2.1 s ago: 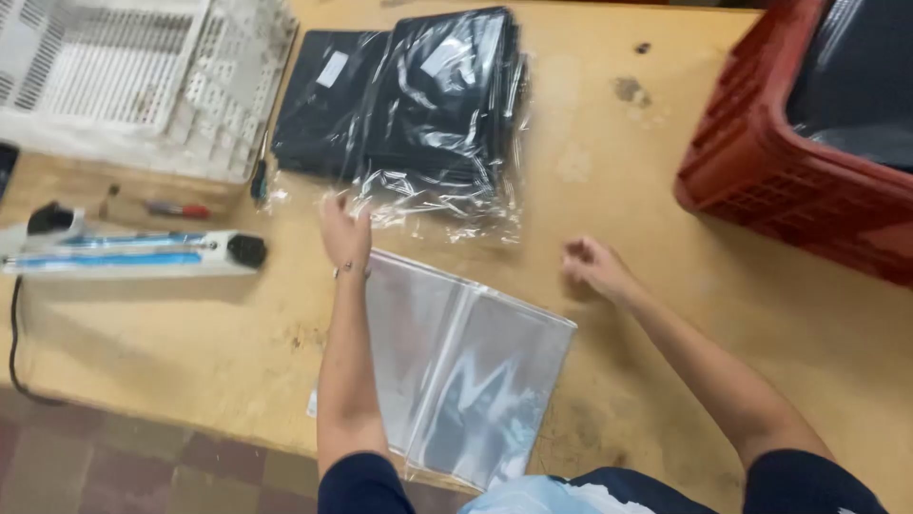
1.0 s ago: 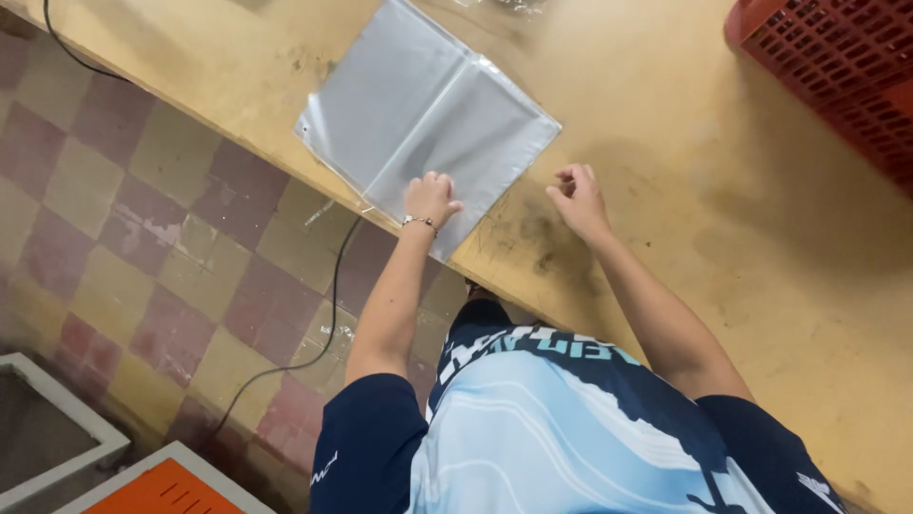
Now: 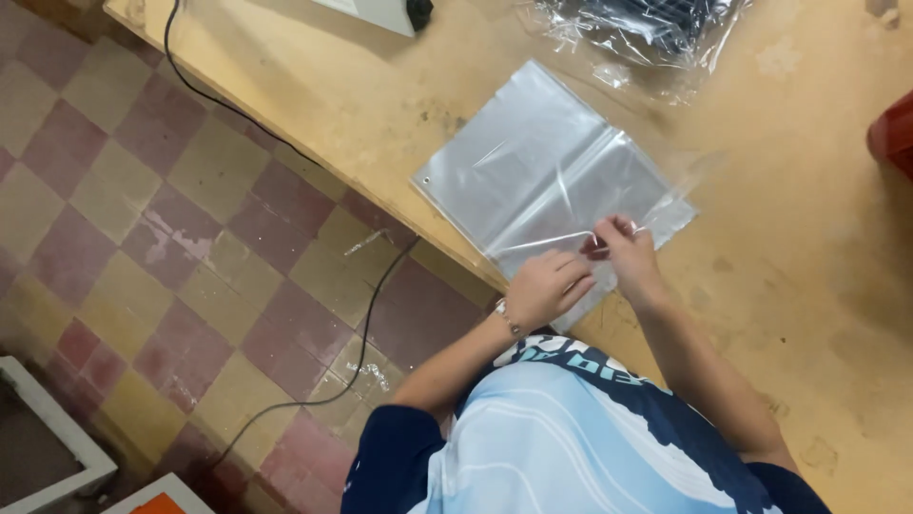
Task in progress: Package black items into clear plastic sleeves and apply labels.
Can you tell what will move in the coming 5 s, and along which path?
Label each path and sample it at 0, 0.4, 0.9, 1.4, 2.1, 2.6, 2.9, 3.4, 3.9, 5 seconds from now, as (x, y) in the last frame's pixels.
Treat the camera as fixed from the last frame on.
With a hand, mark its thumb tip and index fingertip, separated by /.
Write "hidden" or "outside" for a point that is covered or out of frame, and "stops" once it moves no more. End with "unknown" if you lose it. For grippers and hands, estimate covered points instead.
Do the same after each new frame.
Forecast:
clear plastic sleeve: (571, 193) (548, 187) (552, 182) (559, 182) (561, 185) (562, 186) (562, 183) (558, 170) (561, 170) (569, 181)
left hand: (594, 278)/(588, 276) (447, 195)/(426, 187) (429, 174)/(422, 173) (424, 175)/(425, 172) (427, 179)/(424, 170) (420, 173)/(423, 170) (422, 178)/(420, 165) (427, 181)/(426, 169) (432, 179)/(432, 174) (437, 161)/(437, 154)
right hand: (595, 224)/(595, 230) (592, 192)/(593, 201) (595, 236)/(596, 248) (595, 237)/(599, 248) (610, 221)/(610, 233) (608, 224)/(610, 234) (610, 222)/(610, 233) (611, 216)/(611, 226) (618, 216)/(616, 226) (629, 225)/(629, 231)

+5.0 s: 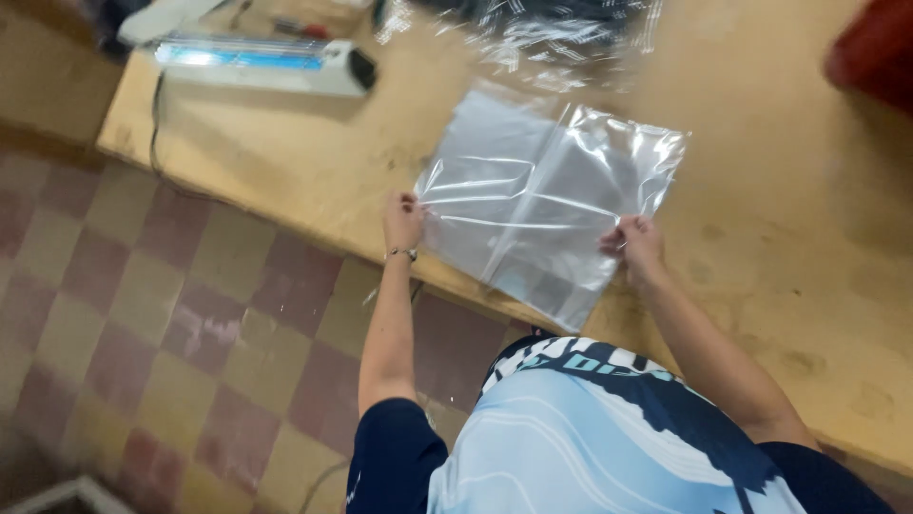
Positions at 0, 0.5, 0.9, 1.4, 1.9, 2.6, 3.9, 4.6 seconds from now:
folded black bag pack: hidden hidden outside outside outside (910, 295) (884, 293) (884, 293)
left hand: (418, 205)/(417, 198) (480, 161)/(457, 142) (785, 152)/(805, 115) outside outside (849, 370)/(877, 357) outside outside
right hand: (617, 218)/(618, 224) (658, 266)/(658, 263) outside outside outside outside outside outside

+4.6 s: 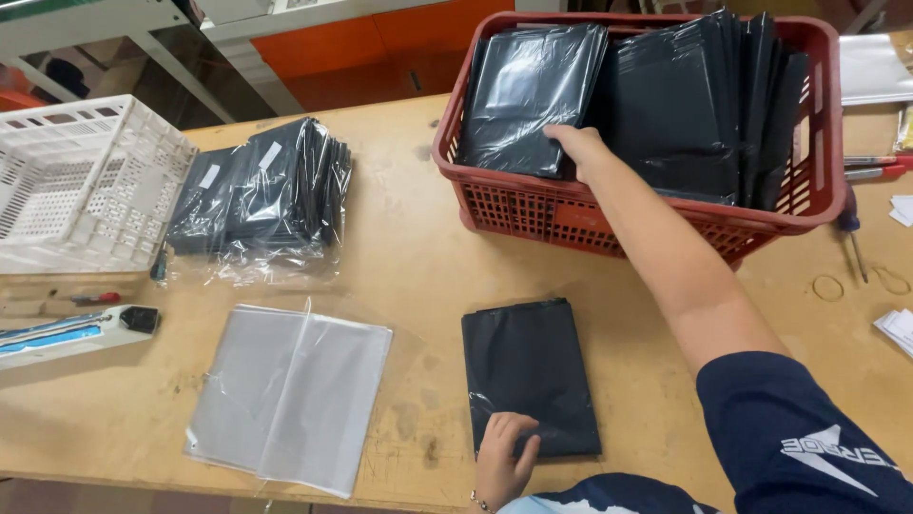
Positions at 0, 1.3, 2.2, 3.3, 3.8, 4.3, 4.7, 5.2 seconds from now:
stack of folded black bags: (531, 97) (538, 94) (742, 405) (729, 414) stops
folded black bag pack: hidden hidden hidden (749, 388) (572, 400) (513, 385) (515, 375) (515, 375)
left hand: (534, 435)/(535, 429) (469, 434)/(475, 430) (638, 354)/(651, 359) (669, 407)/(646, 387) (501, 473)/(489, 443) (462, 448)/(459, 431) (514, 456)/(511, 441) (649, 458)/(633, 455)
right hand: (544, 130)/(562, 138) (592, 35)/(605, 40) (784, 448)/(790, 433) (805, 483)/(837, 471) (610, 376)/(608, 357) (544, 355)/(550, 344) (725, 403)/(734, 394) (782, 449)/(797, 461)

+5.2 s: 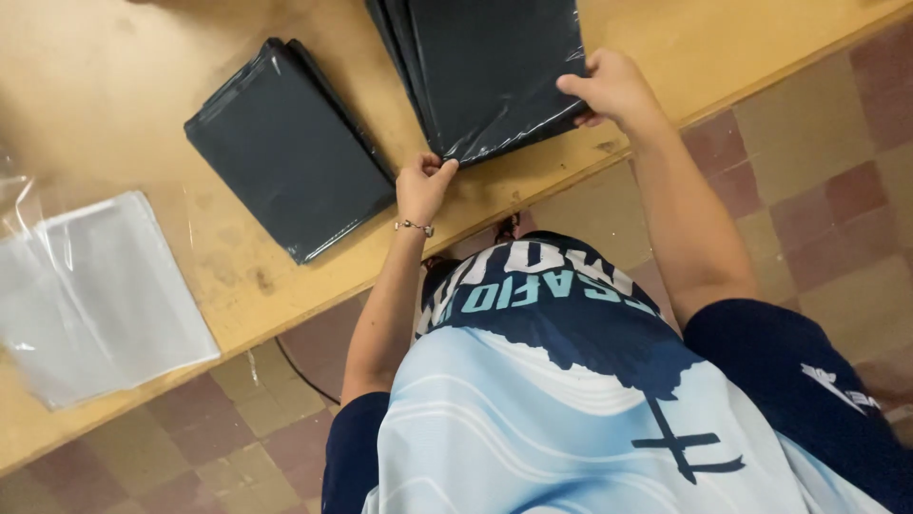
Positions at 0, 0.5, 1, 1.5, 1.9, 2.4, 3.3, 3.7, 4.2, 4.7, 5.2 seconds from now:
folded black bag pack: (496, 71) (459, 52) (282, 162) (301, 158) (298, 154) (303, 146) (275, 150) (275, 150) (275, 150) (275, 150) hidden
folded black bag pack: hidden hidden (487, 76) (487, 76) (487, 76) (487, 76) (482, 51) (489, 37) (470, 54) (309, 150) (265, 154)
left hand: (452, 163)/(442, 168) (404, 138)/(400, 148) (272, 256)/(276, 249) (267, 214)/(249, 217) (232, 177)/(236, 190) (233, 181)/(221, 175) (481, 169)/(476, 135) (484, 130)/(492, 146) (464, 160)/(472, 165) (299, 266)/(315, 254) (289, 248)/(299, 241)
right hand: (561, 82)/(577, 87) (501, 49)/(499, 36) (321, 129)/(306, 100) (393, 179)/(362, 148) (388, 201)/(376, 168) (396, 195)/(391, 180) (548, 103)/(566, 100) (533, 57)/(548, 37) (504, 28)/(509, 36) (268, 89)/(238, 46) (253, 101)/(237, 83)

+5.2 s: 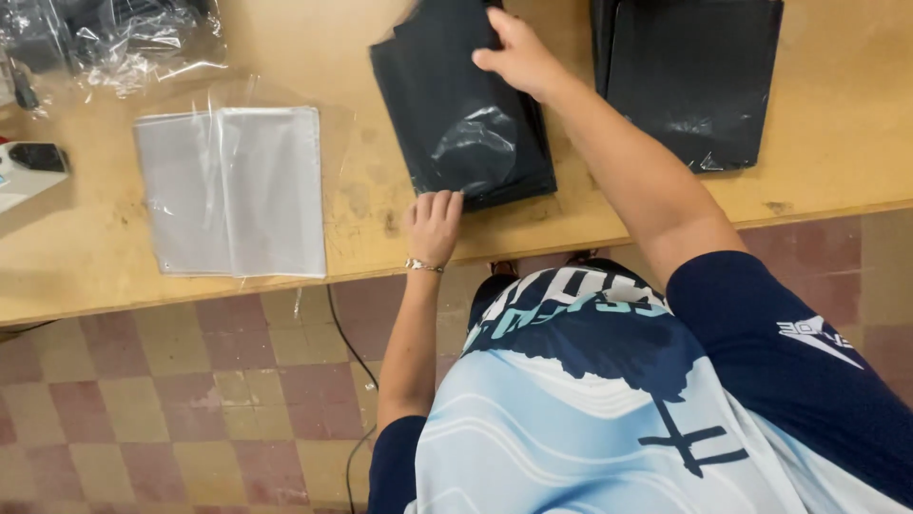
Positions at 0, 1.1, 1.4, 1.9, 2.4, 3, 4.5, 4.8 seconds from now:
stack of folded black bags: (688, 83) (688, 83) (688, 83) (688, 83) (687, 73) (688, 106) (453, 122) (455, 116)
left hand: (447, 198)/(458, 195) (433, 209)/(421, 198) (429, 201)/(422, 205) (424, 197)/(418, 205) (617, 157)/(611, 135) (640, 98)/(604, 85) (399, 176)/(400, 173) (414, 170)/(409, 169)
right hand: (473, 56)/(468, 35) (537, 197)/(548, 168) (532, 194)/(551, 184) (531, 178)/(548, 180) (727, 126)/(762, 117) (702, 178)/(727, 162) (496, 51)/(511, 60) (494, 29)/(498, 26)

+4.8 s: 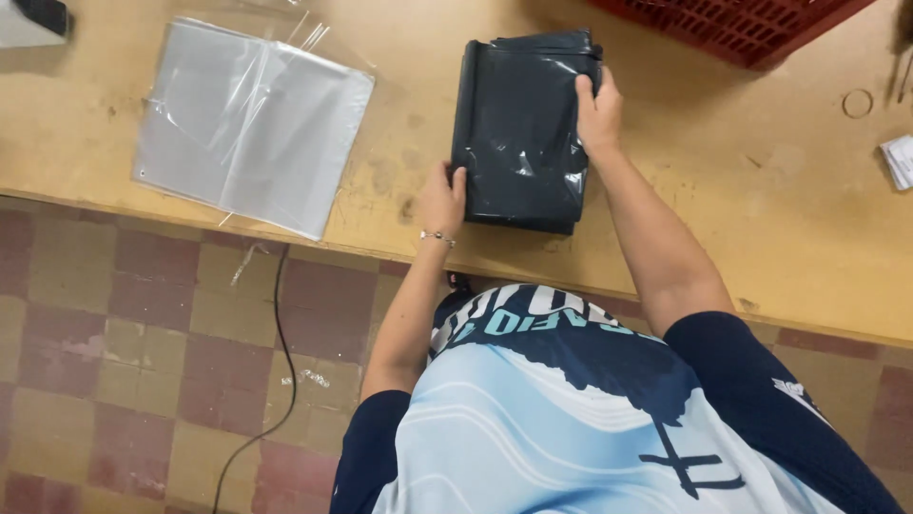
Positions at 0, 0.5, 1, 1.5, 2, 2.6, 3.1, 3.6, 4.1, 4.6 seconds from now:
clear plastic sleeve: (257, 121) (257, 121) (257, 121) (257, 121) (280, 120) (271, 127) (317, 132) (349, 121) (334, 133) (368, 93)
left hand: (460, 169)/(453, 167) (455, 163)/(454, 166) (459, 166)/(456, 169) (471, 172)/(464, 173) (344, 174)/(335, 173) (316, 186)/(323, 186) (319, 188)/(317, 184) (304, 180)/(292, 176) (306, 181)/(299, 182) (277, 145)/(266, 147)
right hand: (583, 73)/(584, 74) (556, 127)/(581, 104) (502, 211)/(513, 160) (558, 178)/(588, 170) (538, 171)/(547, 157) (316, 148)/(335, 150) (322, 176)/(337, 171) (341, 180)/(350, 170) (338, 164)/(346, 155) (460, 92)/(464, 94)

